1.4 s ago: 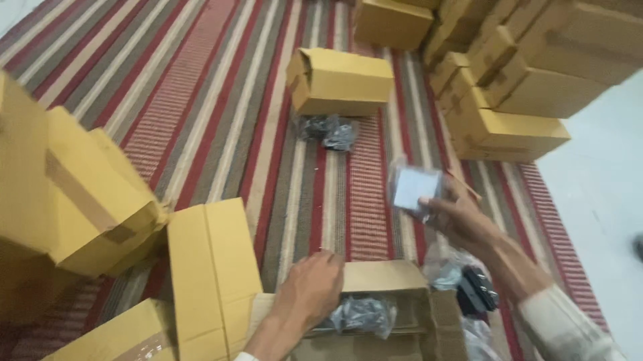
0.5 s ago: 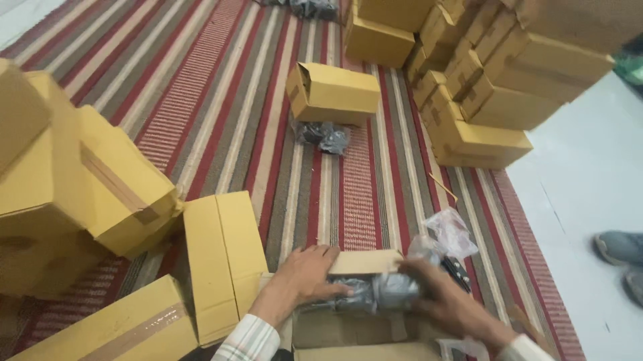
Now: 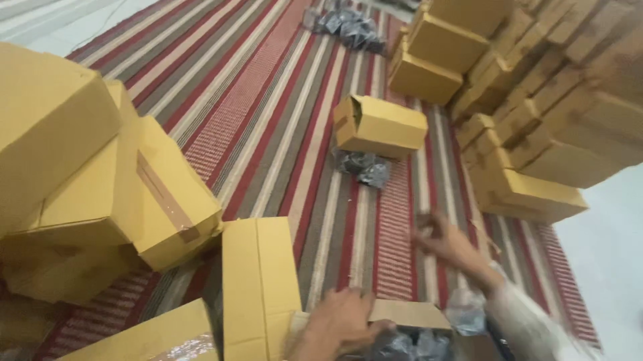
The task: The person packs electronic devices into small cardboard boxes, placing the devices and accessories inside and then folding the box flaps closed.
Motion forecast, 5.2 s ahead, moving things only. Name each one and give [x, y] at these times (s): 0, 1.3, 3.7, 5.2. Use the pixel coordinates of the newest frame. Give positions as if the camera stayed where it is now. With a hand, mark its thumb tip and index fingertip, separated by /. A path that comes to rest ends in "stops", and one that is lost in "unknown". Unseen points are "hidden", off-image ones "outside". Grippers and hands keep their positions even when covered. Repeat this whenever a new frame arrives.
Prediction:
small yellow cardboard box with loose flaps: [377, 336] [384, 338] [380, 327] [383, 356]
plastic-wrapped black panel meter: [375, 171] [448, 275] hidden outside
plastic-wrapped black panel meter: [349, 162] [349, 162] [349, 162] [454, 268]
left hand: [400, 322]/[367, 308] [383, 317]/[362, 310] [380, 298]/[367, 300] [374, 297]/[359, 302]
right hand: [410, 235]/[417, 221] [480, 267]/[443, 268] unknown

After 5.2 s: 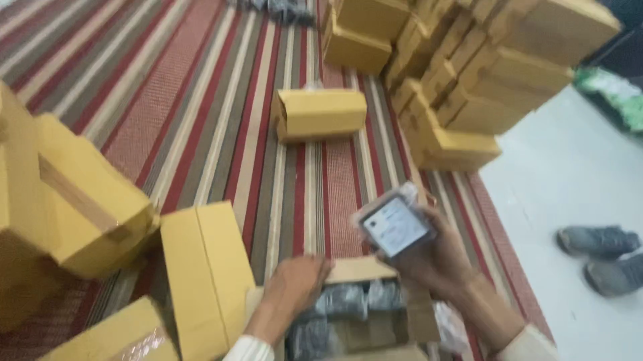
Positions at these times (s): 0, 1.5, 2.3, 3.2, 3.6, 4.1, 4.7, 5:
small yellow cardboard box with loose flaps: [347, 316] [339, 315] [340, 330] [337, 329] [341, 326] [346, 304] [341, 316] [334, 324]
plastic-wrapped black panel meter: [394, 225] [416, 279] [364, 339] [347, 336] [353, 336] stops
unwrapped black panel meter with white dial: [439, 280] [439, 280] [439, 280] [439, 280] [439, 280] [456, 246] [454, 267] [400, 325]
right hand: [419, 207]/[382, 206] [409, 314]/[440, 246] outside/[371, 319] [346, 359]/[350, 319] [412, 292]/[408, 267] [468, 233]/[442, 226] [485, 232]/[416, 231] [401, 316]/[384, 296]

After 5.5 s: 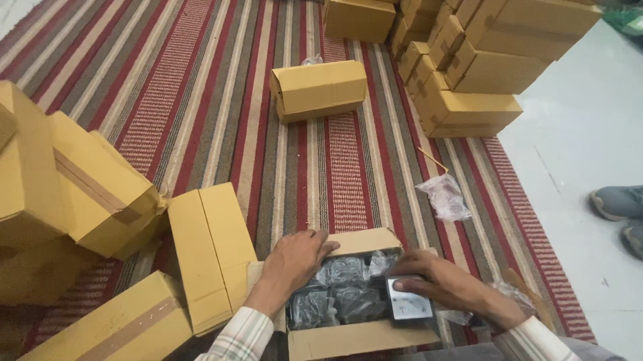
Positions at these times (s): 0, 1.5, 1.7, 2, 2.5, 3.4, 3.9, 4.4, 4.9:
small yellow cardboard box with loose flaps: [347, 296] [338, 280] [335, 278] [347, 284] [365, 288] [358, 286] [361, 289] [359, 293] [362, 301]
unwrapped black panel meter with white dial: [408, 298] [384, 290] [374, 288] [388, 296] hidden hidden hidden hidden hidden
left hand: [338, 243]/[323, 246] [320, 236]/[292, 235] [319, 237]/[293, 235] [312, 237]/[286, 222] [326, 260]/[305, 258] [308, 293]/[304, 287] [324, 317]/[314, 319] [321, 313]/[313, 329] [324, 317]/[335, 296]
right hand: [394, 284]/[386, 277] [393, 300]/[386, 274] [385, 287]/[374, 269] [394, 286]/[389, 265] [399, 272]/[397, 265] [393, 270]/[390, 259] [392, 264]/[385, 252] [371, 274]/[375, 256] [380, 312]/[359, 276]

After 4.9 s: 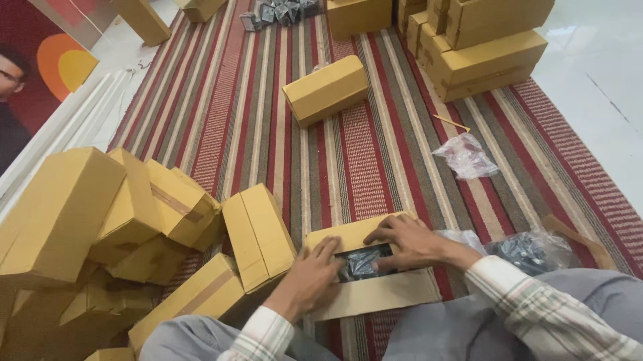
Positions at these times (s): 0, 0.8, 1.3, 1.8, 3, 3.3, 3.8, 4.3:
small yellow cardboard box with loose flaps: [368, 265] [358, 252] [357, 253] [358, 252] [364, 246] [362, 250] stops
left hand: [337, 282]/[347, 264] [320, 264]/[327, 254] [303, 265]/[321, 256] [309, 268]/[324, 240] [353, 245]/[342, 219] [353, 245]/[341, 220] [358, 250]/[339, 225] [358, 253]/[339, 224]
right hand: [373, 269]/[366, 245] [372, 265]/[364, 252] [369, 259]/[366, 248] [365, 259]/[358, 248] [393, 242]/[388, 240] [406, 238]/[398, 237] [428, 241]/[409, 237] [435, 258]/[419, 249]

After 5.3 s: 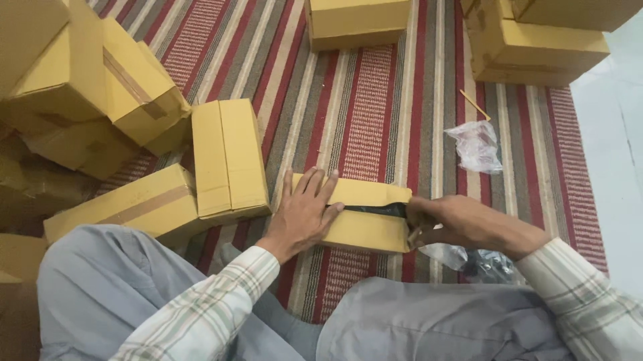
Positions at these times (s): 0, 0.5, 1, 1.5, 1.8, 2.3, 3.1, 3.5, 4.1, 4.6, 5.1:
left hand: [342, 204]/[337, 174] [336, 198]/[338, 176] [340, 194]/[338, 178] [345, 197]/[336, 182] [334, 195]/[335, 184] [327, 181]/[324, 158] [309, 224]/[321, 187] [333, 251]/[350, 190] [333, 227]/[325, 176] [314, 254]/[330, 178] [285, 176]/[288, 144]
right hand: [417, 241]/[420, 225] [410, 216]/[415, 206] [392, 209]/[400, 192] [392, 215]/[398, 194] [396, 231]/[407, 195] [385, 217]/[389, 172] [388, 190]/[389, 188] [384, 199]/[392, 190] [399, 188]/[409, 183] [392, 190]/[384, 212] [367, 188]/[389, 209]

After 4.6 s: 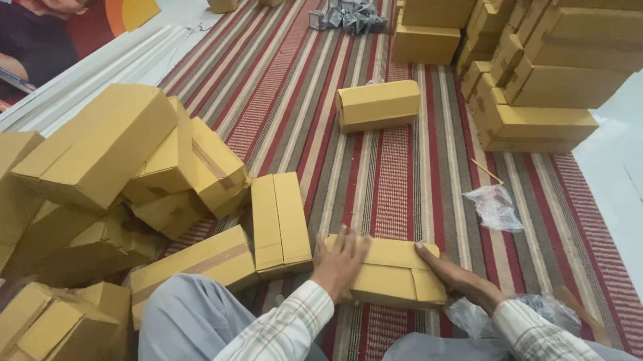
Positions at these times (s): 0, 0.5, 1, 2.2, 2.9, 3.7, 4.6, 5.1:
small yellow cardboard box with loose flaps: [386, 271] [381, 268] [381, 269] [376, 269] [375, 276] [377, 281] [375, 282] [371, 282]
left hand: [353, 303]/[365, 233] [329, 231]/[330, 205] [372, 273]/[374, 267] [395, 295]/[364, 268] [383, 309]/[368, 294] [372, 299]/[367, 299] [344, 305]/[348, 295] [327, 297]/[347, 296]
right hand: [419, 243]/[414, 264] [398, 241]/[418, 262] [414, 262]/[414, 248] [401, 256]/[381, 244] [389, 259]/[379, 250] stops

